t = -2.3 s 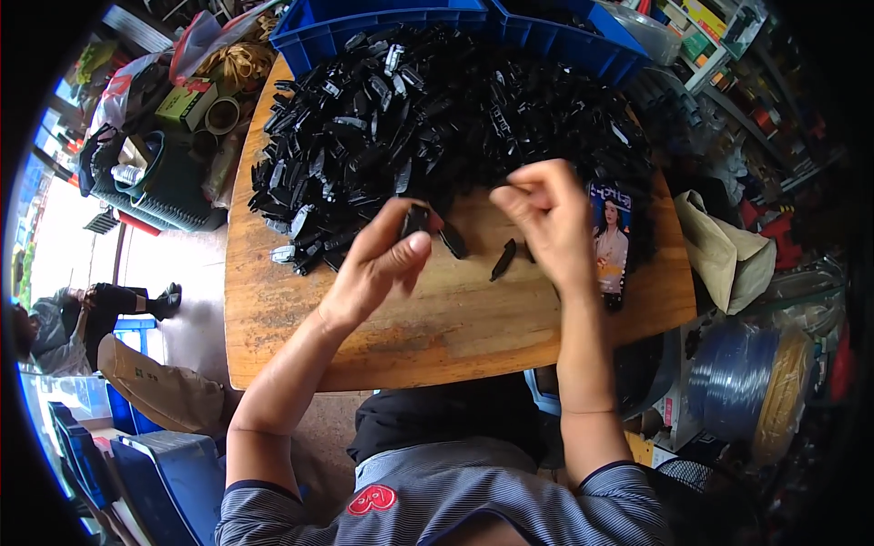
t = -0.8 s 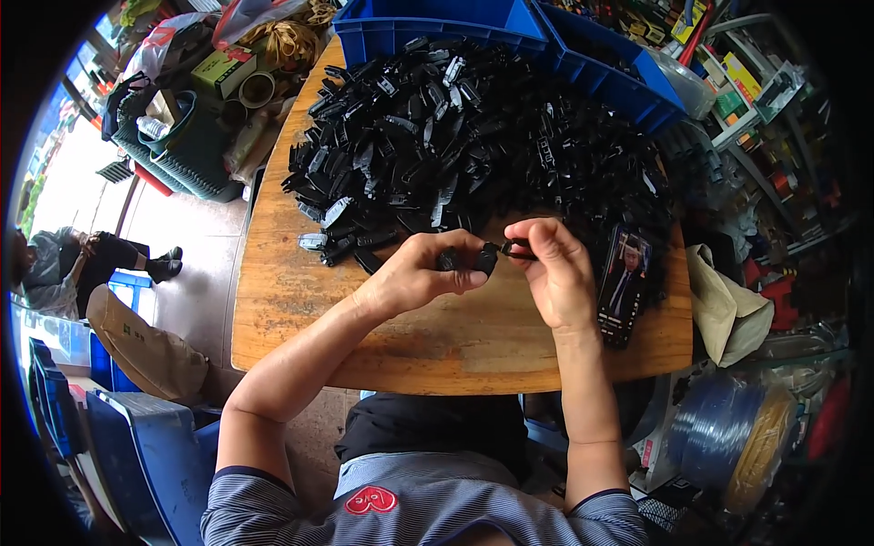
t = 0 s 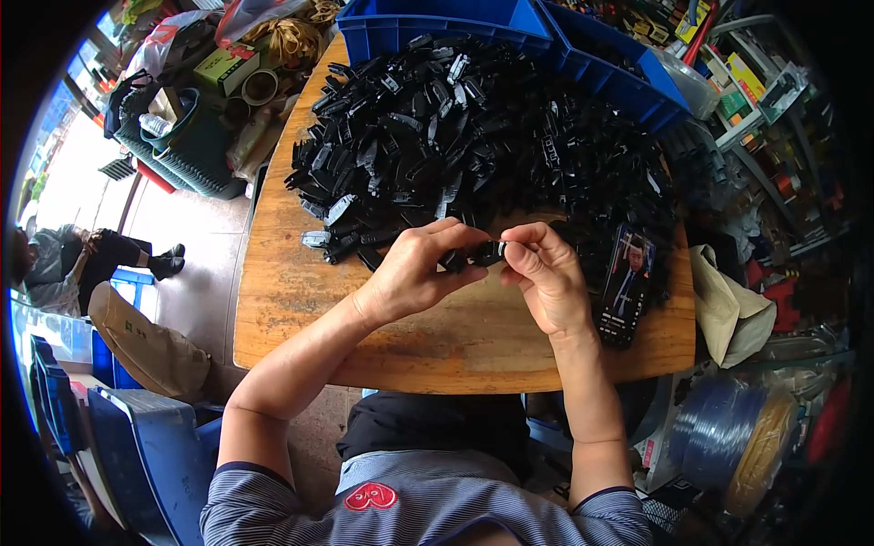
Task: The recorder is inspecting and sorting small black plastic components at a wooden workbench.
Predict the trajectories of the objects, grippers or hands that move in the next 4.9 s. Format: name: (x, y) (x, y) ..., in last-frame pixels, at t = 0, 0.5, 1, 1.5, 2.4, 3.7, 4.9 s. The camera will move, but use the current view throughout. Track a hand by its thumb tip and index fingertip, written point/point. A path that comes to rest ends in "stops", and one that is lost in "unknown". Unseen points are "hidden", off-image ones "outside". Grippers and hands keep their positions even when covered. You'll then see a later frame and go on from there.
black plastic clip: (478, 254) (460, 274) (466, 259) (398, 148) hidden hidden hidden
small black plastic lever: (500, 251) (485, 286) (492, 251) hidden hidden hidden hidden
black plastic clip: hidden hidden hidden hidden (482, 228) (466, 250) (472, 258)
left hand: (479, 275)/(484, 242) (470, 298)/(474, 263) (498, 276)/(499, 266) (416, 165)/(411, 144) (500, 257)/(480, 244) (477, 265)/(477, 229) (497, 274)/(497, 256)
right hand: (519, 246)/(511, 235) (488, 266)/(472, 248) (490, 264)/(492, 246) (544, 269)/(547, 263) (515, 215)/(500, 230) (520, 249)/(495, 242) (493, 243)/(488, 234)

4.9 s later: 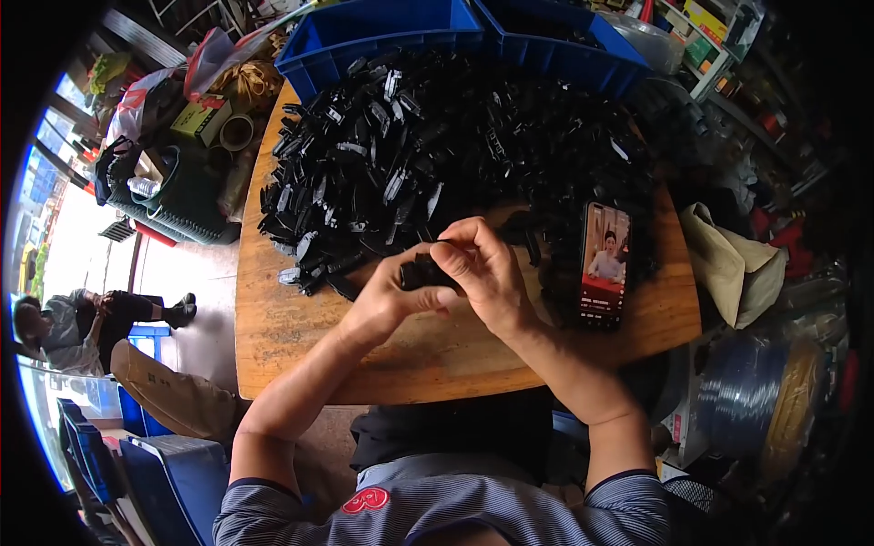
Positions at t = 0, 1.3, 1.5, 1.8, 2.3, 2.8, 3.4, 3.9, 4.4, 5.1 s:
pile of black plastic components: (389, 157) (389, 157) (389, 157) (389, 157) (389, 157) (379, 174) (388, 173) (408, 168) (392, 180) (397, 172)
left hand: (450, 283)/(453, 264) (262, 264)/(264, 188) (97, 224)/(130, 159) (98, 345)/(108, 298) (135, 319)/(140, 311) (364, 217)/(329, 170) (409, 252)/(418, 218) (487, 90)/(474, 55) (445, 155)/(438, 126) (427, 301)/(444, 271)
right hand: (437, 254)/(436, 244) (770, 233)/(753, 152) (836, 294)/(834, 171) (818, 349)/(835, 231) (559, 260)/(556, 213) (500, 260)/(484, 241) (459, 266)/(452, 236) (449, 269)/(446, 255) (489, 206)/(509, 163) (458, 238)/(462, 204)

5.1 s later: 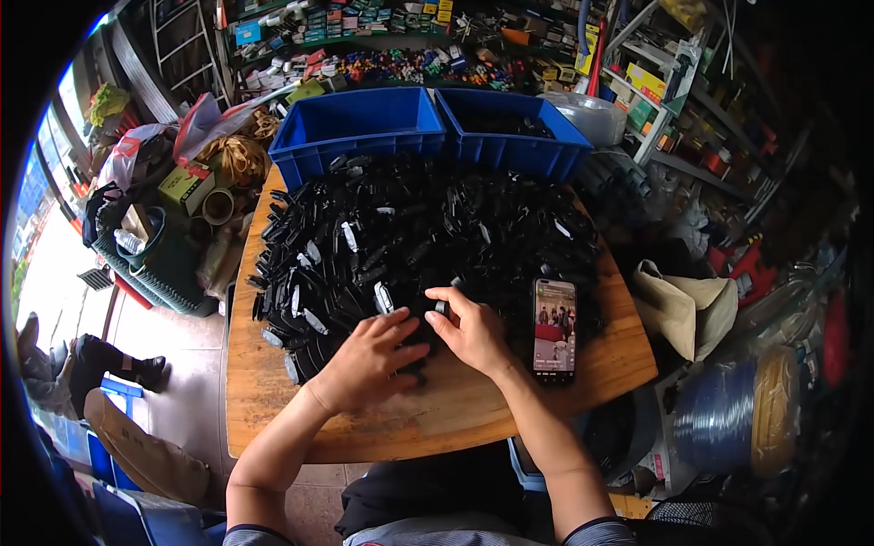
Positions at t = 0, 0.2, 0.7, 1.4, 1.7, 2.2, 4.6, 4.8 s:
pile of black plastic components: (376, 259) (374, 258) (354, 256) stops
black plastic clip: hidden hidden (403, 327) (406, 345) (405, 346) (331, 288) hidden hidden
small black plastic lever: hidden (440, 321) (433, 323) (426, 342) hidden hidden hidden hidden
left hand: (404, 369)/(417, 344) (391, 360)/(402, 341) (405, 338)/(404, 313) (410, 362)/(409, 330) (409, 365)/(409, 334) (355, 304)/(347, 284) (421, 345)/(426, 310) (429, 355)/(430, 318)
right hand: (428, 315)/(431, 287) (426, 326)/(434, 312) (436, 328)/(430, 313) (433, 338)/(428, 329) (416, 350)/(403, 325) (485, 321)/(499, 312) (454, 311)/(446, 309) (452, 312)/(443, 319)

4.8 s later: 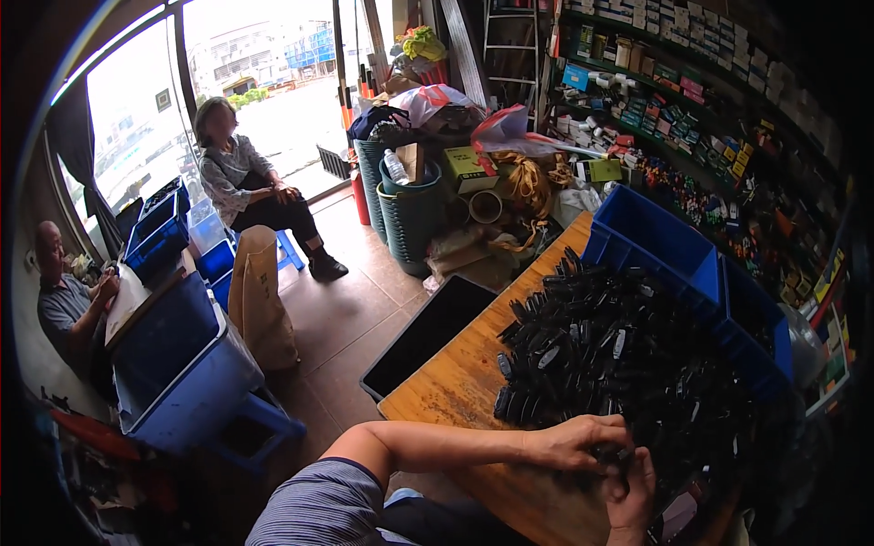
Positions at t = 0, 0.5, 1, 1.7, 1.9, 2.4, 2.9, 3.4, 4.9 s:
black plastic clip: (617, 460) (617, 460) (615, 456) (611, 463) (613, 456) (610, 462) (579, 420) hidden hidden
black plastic clip: hidden hidden hidden hidden hidden hidden hidden (550, 496) (617, 463)
left hand: (609, 474)/(632, 449) (607, 474)/(614, 450) (609, 467)/(617, 448) (598, 476)/(614, 456) (611, 472)/(619, 455) (608, 477)/(616, 467) (586, 454)/(592, 439) (542, 484)/(571, 482) (592, 473)/(622, 450)
right hand: (644, 455)/(631, 455) (643, 456)/(632, 444) (632, 469)/(630, 449) (628, 478)/(617, 448) (636, 470)/(625, 437) (637, 469)/(637, 461) (642, 465)/(647, 461) (619, 474)/(631, 465) (642, 468)/(635, 450)

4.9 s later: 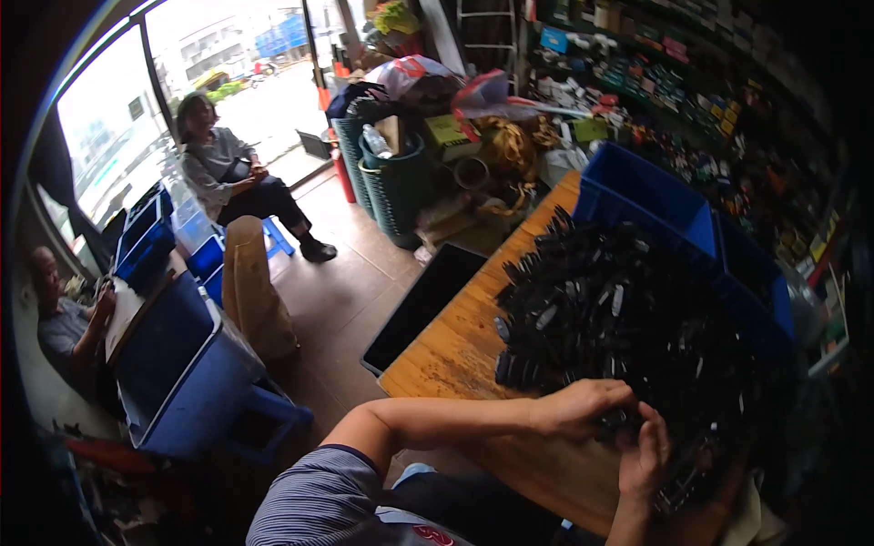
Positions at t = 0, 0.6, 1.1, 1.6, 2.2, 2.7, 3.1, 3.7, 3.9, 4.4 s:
black plastic clip: (623, 420) (599, 419) (606, 419) (736, 224) hidden hidden hidden hidden hidden hidden
small black plastic lever: hidden hidden hidden hidden hidden (652, 399) (646, 406) (621, 409) (619, 411) hidden
left hand: (599, 432)/(626, 406) (591, 432)/(612, 413) (609, 437)/(615, 425) (747, 243)/(752, 231) (589, 424)/(625, 399) (603, 413)/(612, 404) (600, 407)/(605, 397) (598, 415)/(607, 400) (602, 416)/(608, 401) (617, 412)/(620, 406)
right hand: (648, 423)/(640, 405) (628, 429)/(618, 411) (626, 411)/(623, 407) (622, 433)/(630, 425) (634, 409)/(636, 396) (649, 402)/(659, 388) (644, 408)/(655, 401) (638, 409)/(629, 402) (629, 413)/(622, 408) (621, 419)/(619, 402)

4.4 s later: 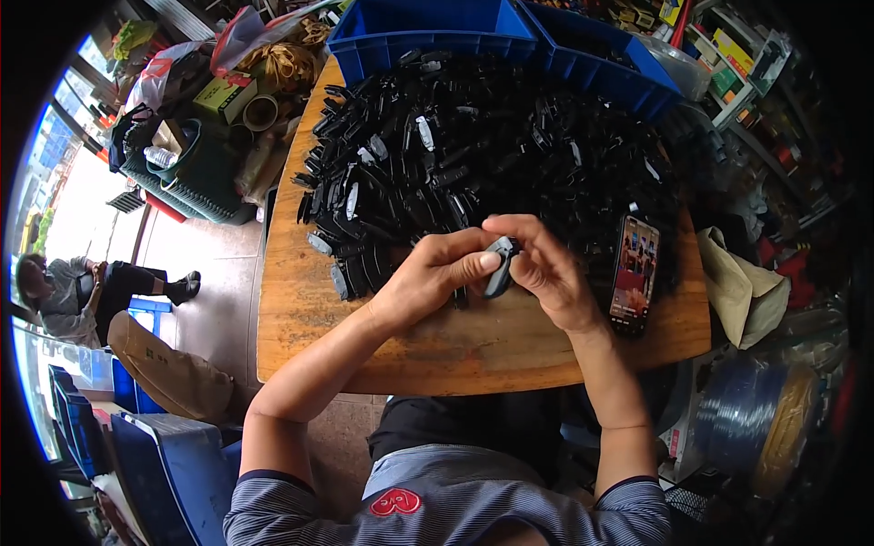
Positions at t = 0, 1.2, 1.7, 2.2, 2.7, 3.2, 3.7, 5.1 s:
black plastic clip: hidden hidden (523, 298) (530, 296) (481, 259) (486, 259) (484, 268) (479, 256)
small black plastic lever: hidden hidden (554, 244) (550, 239) (532, 251) (520, 255) (517, 275) hidden
left hand: (500, 260)/(507, 247) (496, 296)/(514, 274) (498, 314)/(522, 283) (502, 312)/(526, 290) (503, 270)/(513, 225) (505, 272)/(498, 248) (502, 278)/(499, 250) (502, 280)/(497, 243)
right hand: (509, 266)/(497, 245) (540, 270)/(553, 260) (546, 256)/(554, 233) (545, 249)/(547, 227) (552, 242)/(539, 234) (539, 250)/(520, 240) (529, 260)/(501, 238) (520, 255)/(515, 239)

